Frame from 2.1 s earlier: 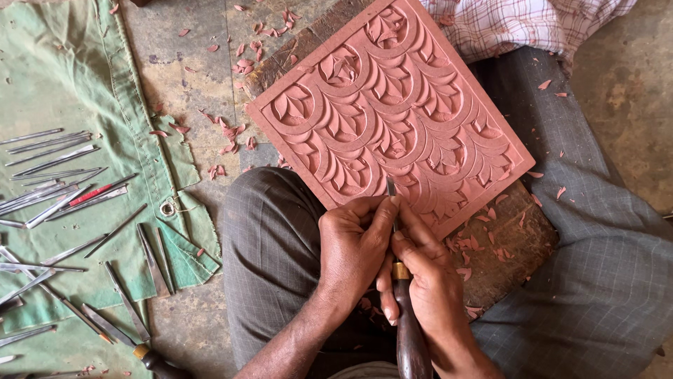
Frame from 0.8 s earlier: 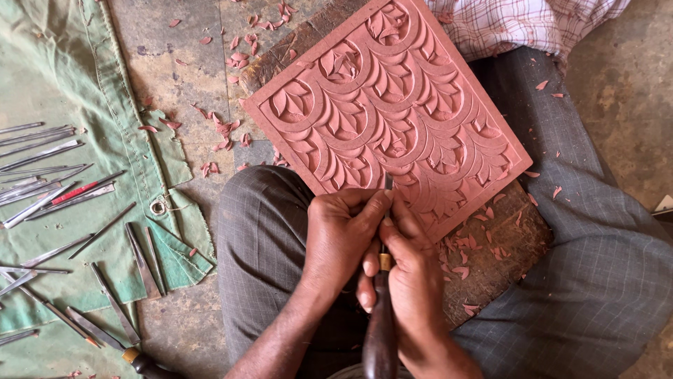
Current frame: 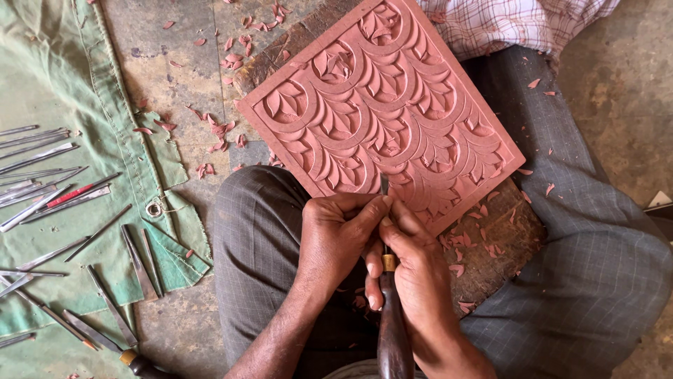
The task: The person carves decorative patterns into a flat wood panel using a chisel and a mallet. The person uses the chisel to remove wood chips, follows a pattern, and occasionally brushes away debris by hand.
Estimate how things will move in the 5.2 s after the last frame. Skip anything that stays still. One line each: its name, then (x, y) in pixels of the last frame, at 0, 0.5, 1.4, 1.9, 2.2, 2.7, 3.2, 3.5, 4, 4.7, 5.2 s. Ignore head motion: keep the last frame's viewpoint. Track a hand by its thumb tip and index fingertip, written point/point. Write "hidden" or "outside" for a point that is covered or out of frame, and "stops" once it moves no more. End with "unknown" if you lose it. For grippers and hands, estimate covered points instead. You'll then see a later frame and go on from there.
chisel with dark wooden handle: (389, 276) (372, 267) (436, 262) (447, 249) (443, 256) (431, 255) (426, 259) (426, 258) (405, 258) (423, 255) (414, 264)
left hand: (384, 199)/(394, 210) (351, 190)/(352, 187) (393, 236)/(399, 227) (391, 227)/(390, 227) (397, 228)/(395, 224) (393, 222)/(396, 220) (391, 224)/(394, 213) (388, 225)/(393, 214) (361, 208)/(363, 207) (389, 225)/(383, 227) (382, 225)/(386, 210)
right hand: (390, 221)/(374, 191) (386, 202)/(379, 173) (417, 234)/(409, 191) (426, 217)/(410, 168) (421, 224)/(412, 179) (418, 224)/(405, 178) (414, 222)/(401, 176) (409, 218)/(399, 180) (402, 206)/(401, 160) (408, 212)/(401, 173) (402, 216)/(395, 176)

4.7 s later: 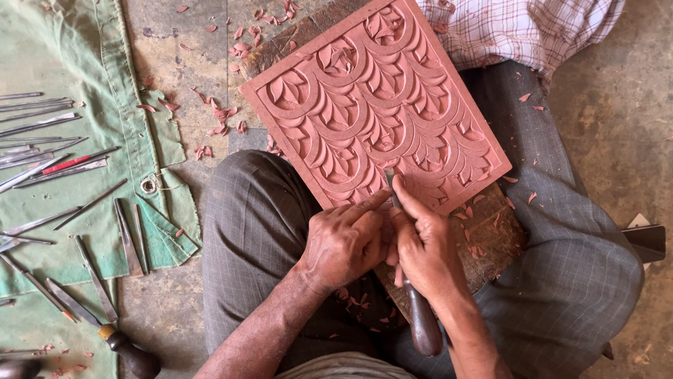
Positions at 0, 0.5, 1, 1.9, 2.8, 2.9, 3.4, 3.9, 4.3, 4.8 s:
chisel with dark wooden handle: (409, 259) (400, 267) (414, 257) (456, 269) (381, 275) (381, 274) (365, 272) (356, 270) (388, 279) (378, 275)
left hand: (378, 227)/(372, 229) (371, 226)/(376, 212) (357, 229)/(357, 231) (375, 266)/(376, 255) (381, 201)/(378, 204) (380, 200)/(377, 203) (373, 195)/(375, 208) (336, 205)/(337, 200) (357, 206)/(356, 206) (365, 230)/(375, 217)
right hand: (398, 216)/(393, 177) (392, 220)/(387, 180) (416, 206)/(435, 158) (445, 248)/(431, 209) (385, 234)/(379, 197) (384, 234)/(377, 196) (373, 227)/(372, 189) (377, 216)/(373, 184) (397, 236)/(403, 196) (385, 233)/(385, 195)

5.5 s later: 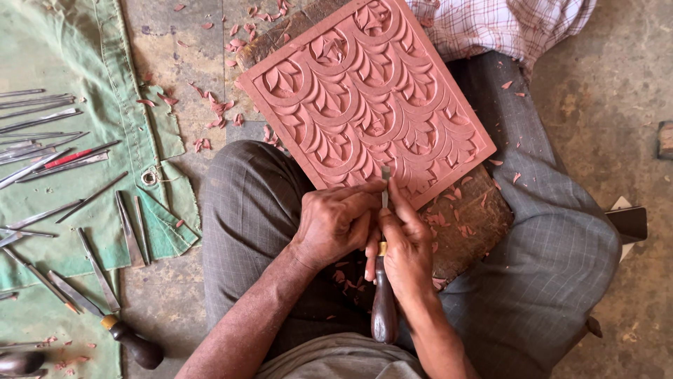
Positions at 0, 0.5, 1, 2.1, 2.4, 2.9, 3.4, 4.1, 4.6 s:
chisel with dark wooden handle: (383, 255) (384, 256) (384, 255) (383, 252) (405, 245) (544, 285) (555, 302) (589, 311) (620, 362)
left hand: (367, 209)/(376, 199) (366, 205)/(376, 201) (364, 208)/(375, 203) (367, 203)/(373, 201) (364, 209)/(369, 199) (423, 236)/(411, 195) (409, 305)/(402, 298) (388, 314)/(374, 311) (381, 308)/(372, 305)
right hand: (385, 211)/(389, 175) (386, 213)/(389, 177) (387, 211)/(387, 177) (385, 207)/(386, 173) (413, 197)/(418, 153) (535, 275)/(541, 232) (546, 293)/(550, 263) (588, 294)/(595, 279) (610, 339)/(615, 326)

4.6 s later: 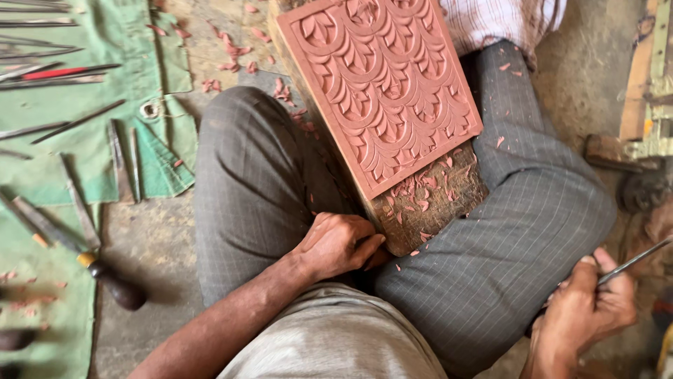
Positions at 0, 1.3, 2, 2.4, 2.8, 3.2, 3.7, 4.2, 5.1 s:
chisel with dark wooden handle: (594, 284) (448, 196) (497, 216) (526, 224) (532, 228) (541, 222) (536, 225) (517, 230) (526, 239)
carved pink wood panel: (380, 80) (379, 41) (408, 6) stops
left hand: (380, 241)/(370, 242) (333, 42)/(309, 10) (459, 164)/(450, 133) (456, 137)/(459, 71) (449, 123)/(452, 72) (419, 109)/(387, 28) (481, 117)/(474, 74) (501, 64)/(480, 3) (440, 125)/(437, 96)
right hand: (584, 265)/(587, 254) (441, 183)/(427, 166) (502, 218)/(484, 189) (536, 223)/(520, 201) (545, 224)/(524, 204) (556, 219)/(532, 197) (553, 218)/(529, 198) (530, 224)/(506, 211) (539, 235)/(511, 223)

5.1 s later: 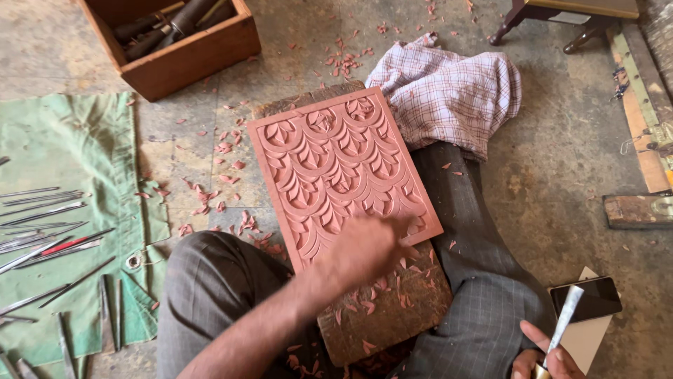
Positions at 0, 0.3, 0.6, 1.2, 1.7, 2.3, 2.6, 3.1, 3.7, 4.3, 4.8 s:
chisel with dark wooden handle: (548, 356) (550, 359) (456, 263) (414, 246) (413, 247) (411, 248) (406, 242) (406, 242) (405, 247) (464, 290) (445, 270)
left hand: (403, 260)/(400, 227) (435, 274)/(431, 271) (403, 242)/(416, 223) (400, 234)/(405, 189) (395, 226)/(404, 186) (394, 220)/(401, 186) (393, 211)/(398, 180) (393, 210)/(399, 179) (391, 216)/(399, 181) (359, 281)/(376, 272) (397, 282)/(407, 247)
right hand: (560, 352)/(528, 333) (557, 350)/(530, 320) (452, 243)/(459, 203) (407, 221)/(402, 207) (408, 220)/(394, 210) (404, 216)/(391, 212) (401, 211)/(391, 207) (401, 211)/(390, 214) (400, 210)/(396, 211) (456, 289)/(455, 249) (432, 264)/(409, 238)

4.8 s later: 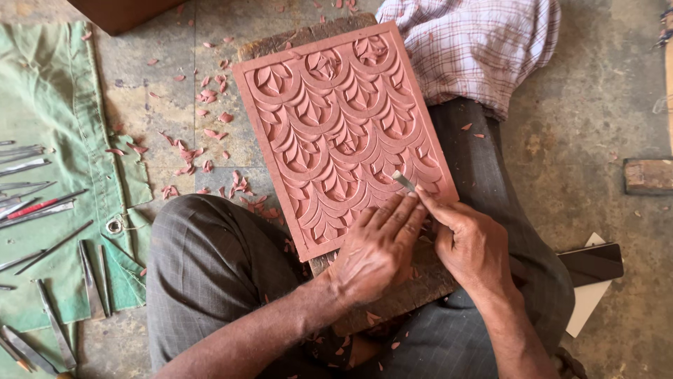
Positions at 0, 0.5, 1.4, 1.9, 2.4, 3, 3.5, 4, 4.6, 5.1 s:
chisel with dark wooden handle: (459, 224) (455, 218) (458, 225) (463, 225) (462, 224) (460, 226) (459, 225) (455, 221) (459, 233) (455, 238)
left hand: (405, 234)/(420, 199) (399, 237)/(409, 188) (405, 235)/(414, 195) (403, 235)/(413, 192) (403, 237)/(411, 190) (402, 237)/(411, 192) (402, 236)/(411, 191) (401, 235)/(408, 187) (402, 235)/(412, 196) (403, 237)/(411, 190)
right hand: (444, 217)/(422, 189) (442, 213)/(420, 193) (454, 219)/(427, 191) (450, 218)/(423, 193) (447, 218)/(422, 192) (447, 219)/(423, 195) (443, 219)/(419, 190) (439, 215)/(414, 184) (443, 221)/(421, 190) (438, 232)/(419, 196)

